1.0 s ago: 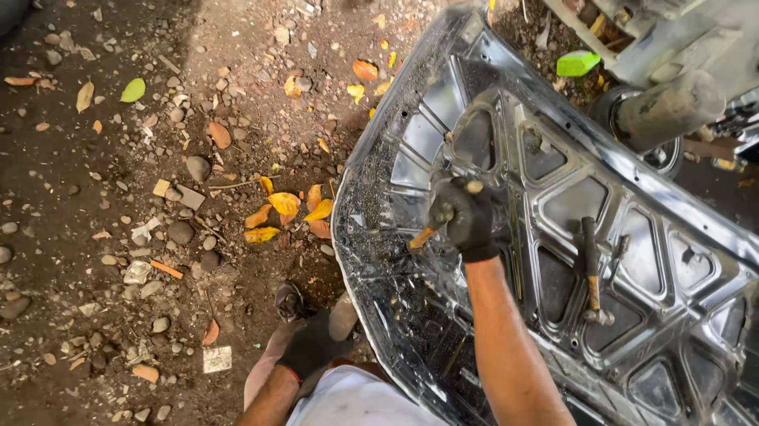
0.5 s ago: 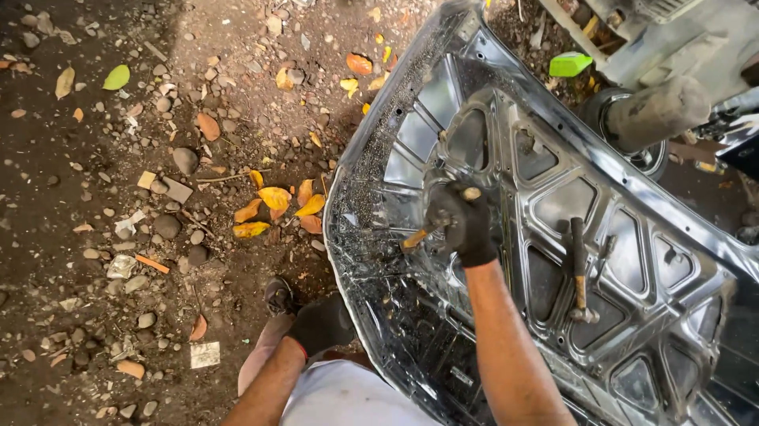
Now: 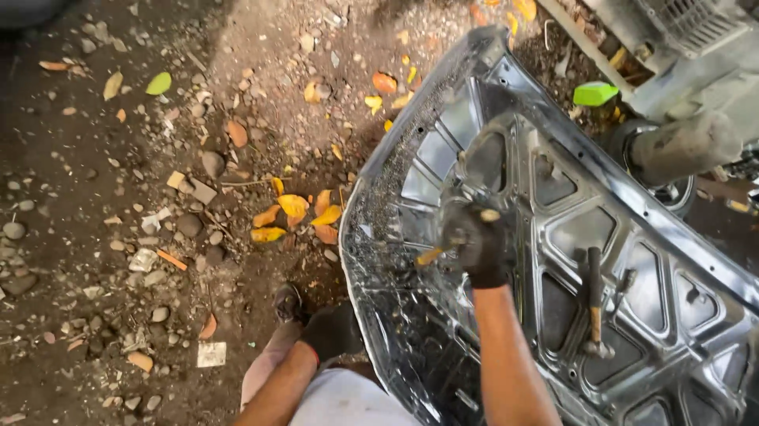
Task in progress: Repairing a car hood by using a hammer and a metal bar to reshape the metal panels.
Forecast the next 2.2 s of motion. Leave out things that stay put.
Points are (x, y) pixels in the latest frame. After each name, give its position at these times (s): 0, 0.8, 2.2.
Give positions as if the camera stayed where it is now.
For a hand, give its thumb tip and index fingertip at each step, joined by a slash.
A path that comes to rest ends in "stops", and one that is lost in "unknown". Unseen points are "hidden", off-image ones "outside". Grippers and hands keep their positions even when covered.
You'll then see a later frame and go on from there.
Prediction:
hammer with yellow and black handle: (444, 247) (472, 316) (402, 393)
flat metal bar: hidden (329, 297) (260, 330)
left hand: (364, 332)/(363, 315) (318, 324)/(313, 300) (358, 343)/(354, 333)
right hand: (464, 211)/(452, 221) (452, 381)/(460, 355) (384, 414)/(381, 411)

